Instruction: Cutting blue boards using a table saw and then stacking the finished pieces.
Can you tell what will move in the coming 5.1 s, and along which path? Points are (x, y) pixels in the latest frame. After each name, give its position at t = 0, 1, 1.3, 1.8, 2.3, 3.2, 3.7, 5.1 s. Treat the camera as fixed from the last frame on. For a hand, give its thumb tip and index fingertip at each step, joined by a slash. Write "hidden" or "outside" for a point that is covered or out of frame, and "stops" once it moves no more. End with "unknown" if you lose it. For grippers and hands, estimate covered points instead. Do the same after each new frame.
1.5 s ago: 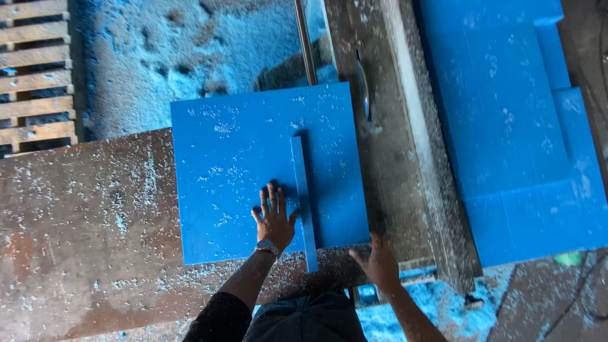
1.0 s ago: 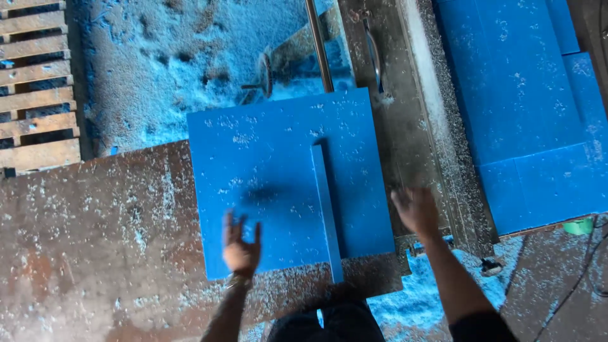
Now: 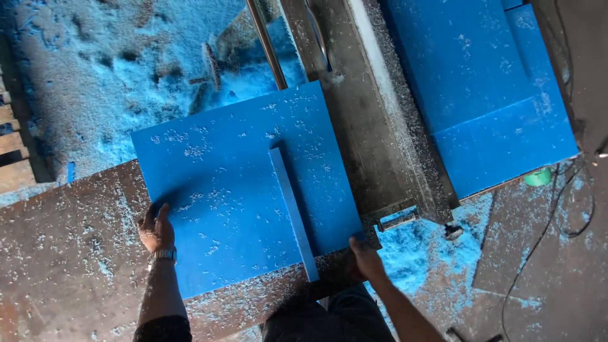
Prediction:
large blue board: (249, 188) (267, 196) (270, 196) (285, 177) (282, 153) (280, 153) (282, 157) (267, 152)
thin blue push stick: (294, 214) (294, 214) (294, 214) (323, 198) (371, 218) (420, 260) (408, 261) (403, 249)
brown sliding saw table: (90, 266) (90, 266) (90, 266) (90, 266) (90, 266) (90, 266) (110, 249) (91, 263)
left hand: (165, 206)/(159, 203) (191, 224)/(187, 225) (196, 221)/(183, 222) (264, 227)/(242, 203) (295, 234)/(274, 200) (291, 233)/(272, 199) (289, 234)/(270, 200) (282, 231)/(259, 196)
right hand: (352, 241)/(354, 258) (366, 233)/(366, 239) (369, 235)/(369, 240) (331, 252)/(356, 233) (386, 275)/(386, 269) (431, 303)/(442, 312) (424, 304)/(428, 310) (415, 288)/(428, 296)

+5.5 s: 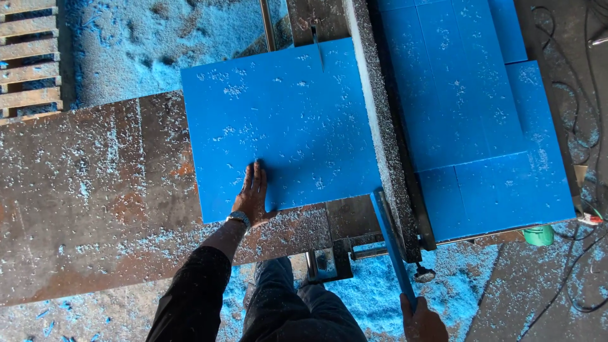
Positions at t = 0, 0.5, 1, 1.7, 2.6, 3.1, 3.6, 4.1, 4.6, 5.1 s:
large blue board: (280, 129) (273, 103) (267, 73) (262, 61) (246, 43) (245, 45) (241, 54) (245, 41) (247, 47) (255, 44)
thin blue push stick: (393, 253) (395, 219) (388, 176) (386, 160) (381, 97) (308, 63) (230, 108) stops
narrow blue plank: hidden hidden hidden (329, 47) (323, 8) outside outside outside outside outside
brown sliding saw table: (110, 195) (110, 180) (108, 155) (106, 155) (121, 144) (128, 146) (129, 135) (129, 135) (129, 135) (145, 90)
left hand: (278, 210)/(264, 170) (277, 189)/(259, 148) (272, 158)/(253, 115) (271, 145)/(250, 106) (270, 117)/(243, 86) (267, 117)/(242, 85) (237, 52)/(229, 25) (242, 19)/outside (243, 25)/outside (250, 25)/outside
right hand: (402, 299)/(415, 312) (406, 267)/(418, 279) (400, 223)/(414, 235) (402, 207)/(415, 218) (397, 145)/(411, 155) (331, 120)/(340, 122) (289, 9)/outside (299, 1)/outside outside outside

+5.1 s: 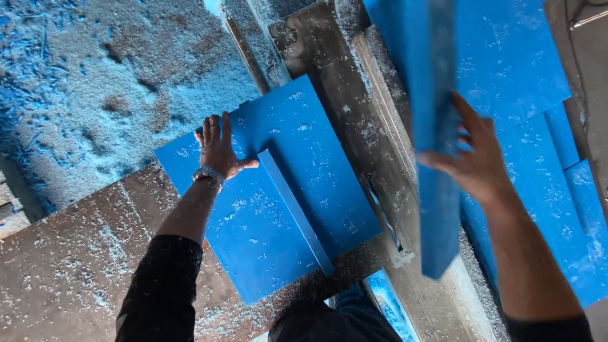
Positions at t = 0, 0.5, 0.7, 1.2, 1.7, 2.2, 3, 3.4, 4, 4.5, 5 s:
large blue board: (270, 188) (252, 231) (293, 322) (293, 322) (293, 322) (293, 322) (293, 322) (240, 311) (246, 326) outside outside
narrow blue plank: (435, 128) (526, 269) (523, 273) (547, 225) (537, 189) (512, 184) (532, 173) stops
brown sliding saw table: (123, 271) (96, 318) outside outside outside outside outside outside outside outside outside
left hand: (258, 163)/(224, 113) (236, 198)/(211, 168) (367, 270)/(358, 244) (472, 297)/(473, 268) (487, 293)/(485, 263) (478, 291)/(471, 261) outside outside outside outside outside
right hand: (416, 160)/(452, 98) (506, 273)/(545, 240) (503, 274)/(537, 245) (516, 236)/(542, 198) (523, 203)/(535, 164) (528, 185)/(534, 175) outside (339, 336)/(354, 310) outside/(357, 331) outside outside

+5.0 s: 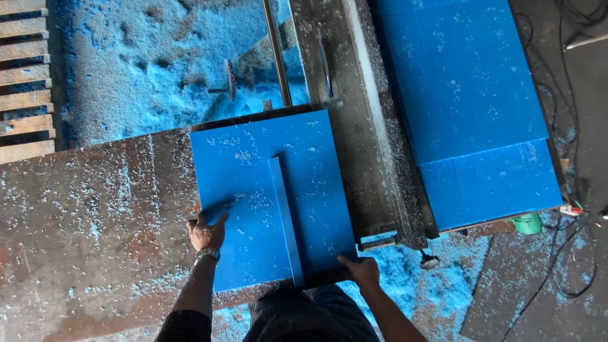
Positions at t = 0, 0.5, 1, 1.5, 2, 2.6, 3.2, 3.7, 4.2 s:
large blue board: (272, 199) (312, 179) (311, 174) (318, 171) (319, 146) (319, 119) (321, 125) stops
thin blue push stick: (286, 222) (286, 222) (286, 222) (328, 183) (357, 196) (420, 247) (417, 252) (411, 251) (410, 252)
brown sliding saw table: (123, 233) (123, 233) (123, 233) (123, 233) (123, 233) (123, 233) (123, 233) (133, 175) (132, 174)
left hand: (227, 215)/(207, 214) (263, 197)/(244, 193) (268, 193)/(246, 190) (271, 196)/(253, 185) (304, 229)/(290, 189) (308, 202)/(293, 169) (306, 204)/(293, 170) (302, 205)/(289, 169) (300, 205)/(287, 169)
right hand: (340, 260)/(352, 272) (381, 241)/(382, 249) (379, 231)/(382, 241) (328, 237)/(351, 223) (369, 251)/(370, 260) (431, 303)/(445, 320) (425, 305)/(440, 326) (417, 303)/(433, 316) (417, 302)/(431, 317)

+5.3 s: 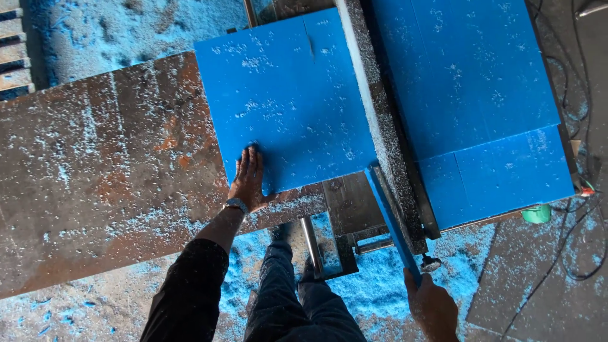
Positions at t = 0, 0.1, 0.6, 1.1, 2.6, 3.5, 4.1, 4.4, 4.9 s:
large blue board: (285, 103) (283, 97) (280, 90) (271, 89) (227, 52) (213, 29) (200, 22) (200, 19) (209, 38)
thin blue push stick: (393, 226) (393, 223) (393, 213) (394, 202) (360, 122) (267, 155) (267, 180) stops
narrow blue plank: hidden hidden hidden (323, 70) outside outside outside outside outside
brown sliding saw table: (90, 176) (90, 173) (86, 171) (80, 182) (72, 146) (55, 81) (53, 50) (48, 37) (30, 20)
left hand: (276, 195)/(259, 154) (279, 190)/(256, 151) (277, 182)/(254, 143) (272, 181)/(249, 142) (242, 156)/(216, 123) outside (202, 1)/outside (204, 0)/outside (208, 9)/outside
right hand: (406, 275)/(420, 295) (405, 270)/(420, 287) (409, 257)/(426, 273) (413, 241)/(429, 257) (363, 132)/(382, 146) (267, 146)/(274, 164) outside outside (264, 9)/outside

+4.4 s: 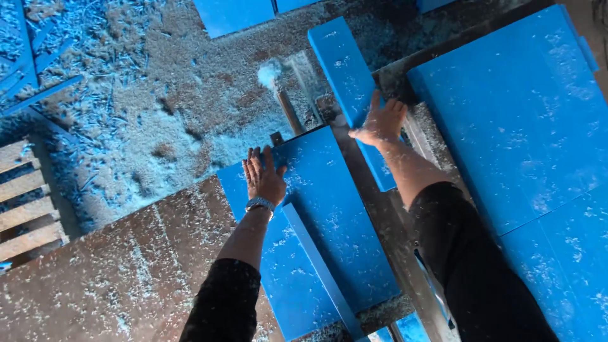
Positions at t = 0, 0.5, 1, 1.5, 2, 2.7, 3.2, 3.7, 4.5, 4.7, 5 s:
large blue board: (309, 230) (313, 240) (328, 280) outside outside outside stops
narrow blue plank: (359, 105) (399, 211) outside outside outside outside outside outside outside outside outside
brown sliding saw table: (157, 309) (155, 312) outside outside outside outside stops
left hand: (284, 166)/(266, 147) (287, 171)/(267, 153) (290, 202)/(271, 183) outside/(286, 330) outside/(310, 339) outside outside outside outside outside outside
right hand: (351, 131)/(379, 92) (402, 244)/(420, 200) outside outside outside outside (588, 303)/outside outside (539, 291)/(541, 273) (547, 299)/(581, 276) outside

